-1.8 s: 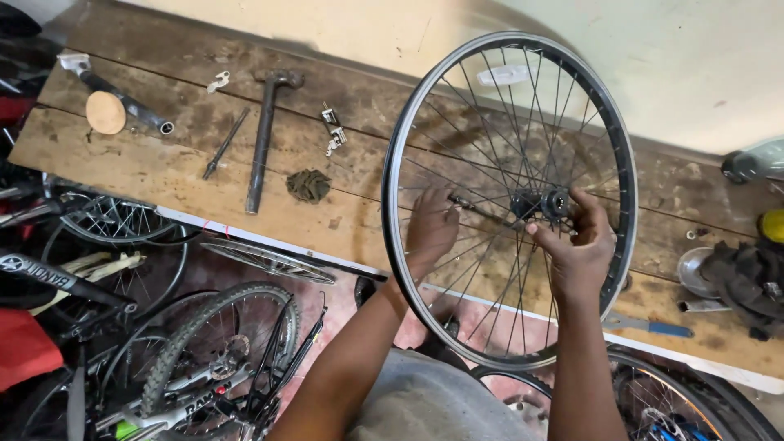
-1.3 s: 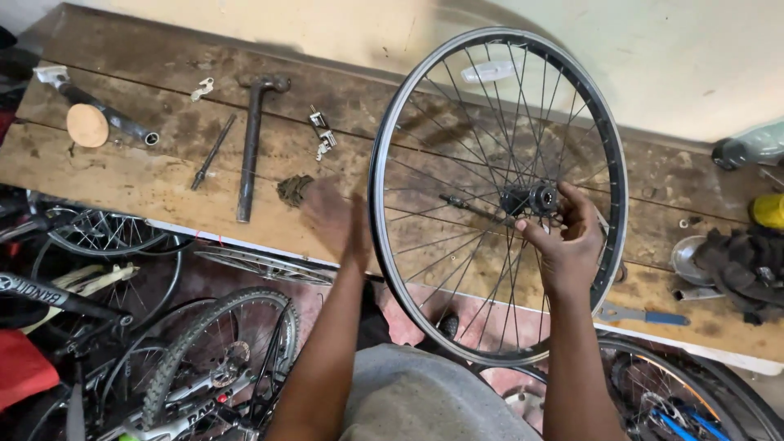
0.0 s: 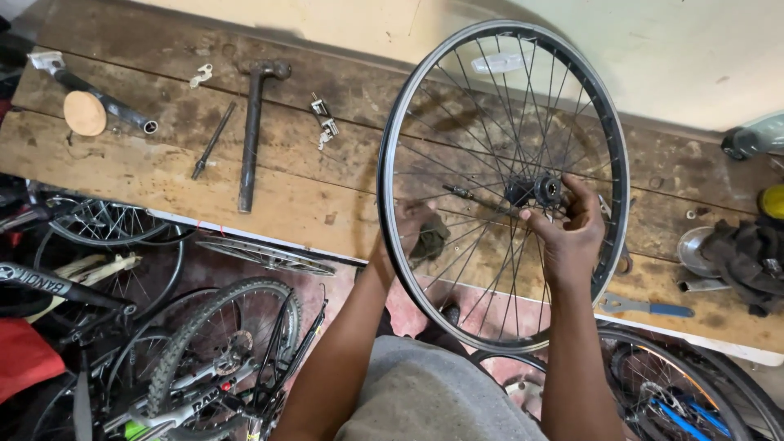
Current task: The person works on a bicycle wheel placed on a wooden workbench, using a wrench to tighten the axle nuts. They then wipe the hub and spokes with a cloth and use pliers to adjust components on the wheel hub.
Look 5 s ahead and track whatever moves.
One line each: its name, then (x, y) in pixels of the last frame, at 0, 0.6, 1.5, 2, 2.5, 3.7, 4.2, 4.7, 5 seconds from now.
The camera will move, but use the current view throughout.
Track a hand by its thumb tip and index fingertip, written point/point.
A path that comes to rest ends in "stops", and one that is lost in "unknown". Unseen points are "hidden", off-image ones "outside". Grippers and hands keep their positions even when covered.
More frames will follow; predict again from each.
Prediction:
small olive-brown rag: (429, 236) (424, 227) (425, 209) (428, 205) (424, 199) (425, 219) (417, 228) stops
left hand: (435, 207)/(429, 207) (409, 205)/(412, 200) (374, 236)/(379, 230) (398, 212)/(403, 221) (418, 213)/(408, 213) (470, 253)/(464, 223) (476, 219)/(464, 207) (470, 215)/(461, 205) (469, 214)/(467, 211)

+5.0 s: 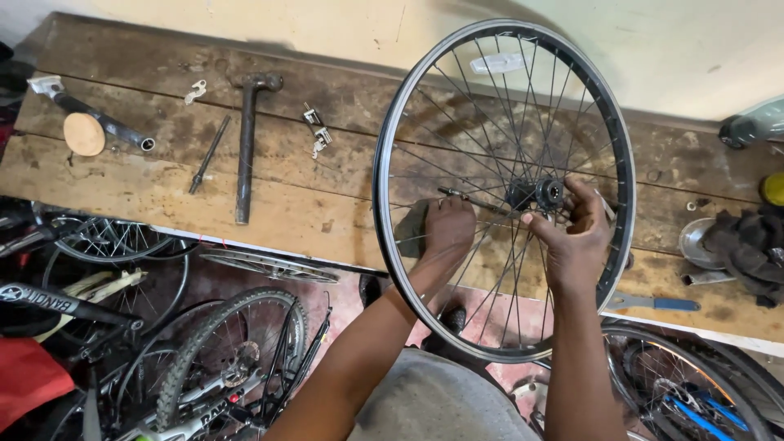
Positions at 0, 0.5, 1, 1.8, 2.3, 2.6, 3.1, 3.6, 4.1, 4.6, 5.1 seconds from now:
spoked bicycle wheel with silver rim: (503, 191) (507, 191) (493, 188) (501, 181) (510, 186) (509, 186) (512, 189) (506, 190) (500, 198) (494, 208) (484, 220)
small olive-brown rag: (414, 228) (414, 228) (435, 224) (447, 235) (447, 235) (447, 235) (447, 235) (438, 224) (435, 226) (434, 233) (434, 233)
left hand: (464, 212)/(462, 209) (461, 216)/(454, 211) (429, 222)/(424, 220) (464, 190)/(457, 188) (468, 181)/(466, 177) (472, 183)/(470, 174) (473, 179)/(463, 180) (431, 227)/(423, 228) (421, 226)/(421, 225) (361, 220)/(365, 225) (322, 229)/(318, 218)
right hand: (524, 215)/(576, 177) (526, 221)/(581, 180) (512, 214)/(562, 174) (525, 210)/(573, 170) (530, 215)/(580, 176) (527, 215)/(579, 175) (528, 216)/(582, 176) (522, 221)/(576, 178) (513, 226)/(565, 182) (504, 228)/(556, 184) (482, 236)/(526, 190)

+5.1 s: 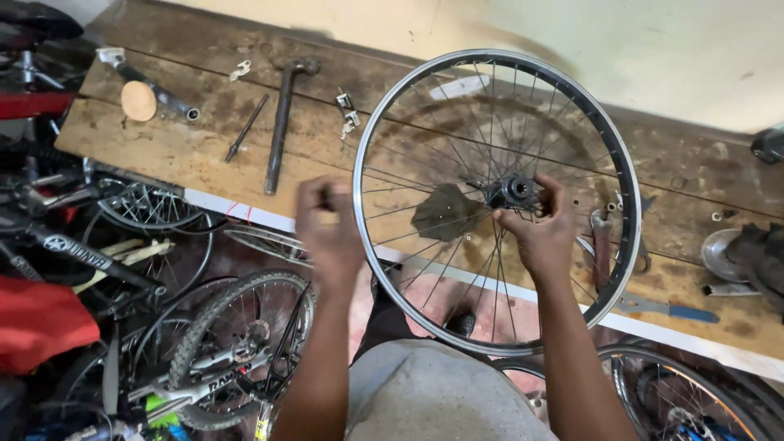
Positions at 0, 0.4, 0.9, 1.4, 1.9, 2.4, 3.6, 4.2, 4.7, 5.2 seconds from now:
spoked bicycle wheel with silver rim: (497, 202) (474, 214) (460, 212) (454, 210) (467, 215) (464, 218) (442, 221) stops
left hand: (343, 188)/(340, 179) (474, 263)/(480, 199) (439, 226)/(451, 179) (425, 216)/(428, 167) (438, 222)/(435, 173) (433, 225)/(424, 173) (448, 231)/(435, 188) (433, 240)/(428, 192) (434, 244)/(427, 195) (503, 262)/(507, 218)
right hand: (495, 216)/(541, 176) (473, 229)/(508, 188) (441, 222)/(469, 183) (612, 272)/(610, 275) (477, 219)/(460, 217) (464, 212)/(454, 220) (567, 313)/(552, 315) (512, 260)/(526, 244) (497, 255)/(507, 242) (533, 276)/(538, 278)

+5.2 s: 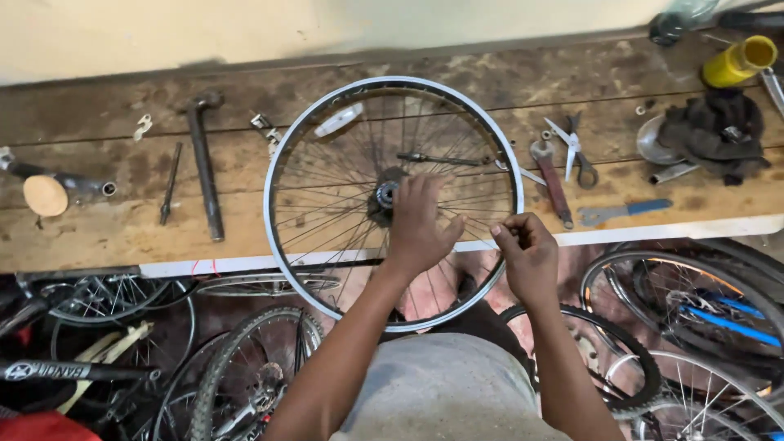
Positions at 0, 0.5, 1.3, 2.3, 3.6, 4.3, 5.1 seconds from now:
black cloth: (704, 130) (704, 130) (770, 113) (689, 152) (686, 193) (546, 201) (534, 90)
left hand: (462, 223)/(451, 181) (600, 215)/(595, 190) (637, 169)/(627, 167) (623, 135)/(589, 143) (645, 194)/(638, 186) (517, 180)/(537, 172) (443, 219)/(426, 210)
right hand: (495, 226)/(501, 226) (626, 188)/(604, 224) (773, 116)/(771, 118) (674, 225)/(632, 172) (729, 131)/(727, 150) (592, 235)/(589, 217) (552, 87)/(547, 78)

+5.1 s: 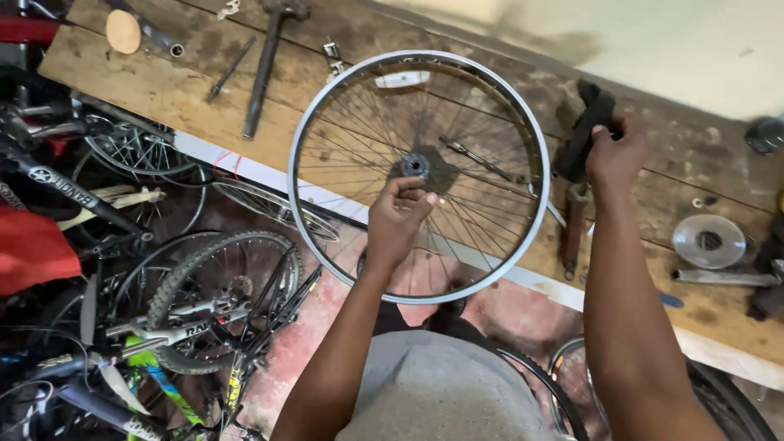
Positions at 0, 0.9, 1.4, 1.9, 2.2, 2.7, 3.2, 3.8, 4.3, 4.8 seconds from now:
spoked bicycle wheel with silver rim: (419, 174) (405, 172) stops
black cloth: (584, 129) (507, 81) (428, 102) stops
black-handled scissors: (605, 202) (605, 202) (605, 202) (605, 202) (603, 200) (643, 194) (458, 206) (430, 193) (428, 193) (429, 176)
left hand: (433, 199)/(423, 185) (413, 194)/(391, 151) (414, 188)/(394, 150) (416, 186)/(397, 148) (417, 186)/(400, 151) (419, 181)/(404, 149) (412, 183)/(403, 149) (409, 183)/(409, 149) stops
right hand: (601, 130)/(601, 119) (506, 72)/(514, 64) (459, 137)/(461, 131) (581, 202)/(589, 199) (592, 206)/(614, 214) (626, 207)/(639, 210) (449, 195)/(452, 199) (421, 183)/(430, 192) (417, 179)/(429, 188) (421, 169)/(433, 175)

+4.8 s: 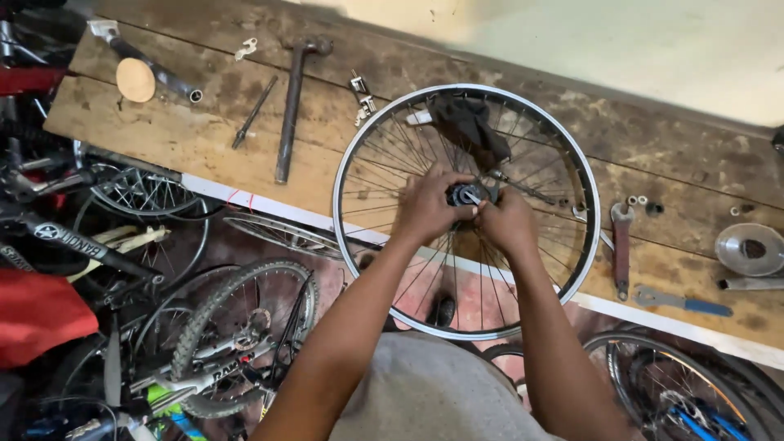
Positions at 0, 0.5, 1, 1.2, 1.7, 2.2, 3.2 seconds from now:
black-handled scissors: (485, 206) (482, 180) (484, 176) (484, 179) (477, 174) (482, 176) (552, 144)
right hand: (480, 201)/(489, 204) (474, 186)/(483, 196) (475, 183)/(486, 188) (475, 185)/(486, 189) (473, 184)/(486, 194) (477, 180)/(492, 192) (528, 155)/(550, 146)

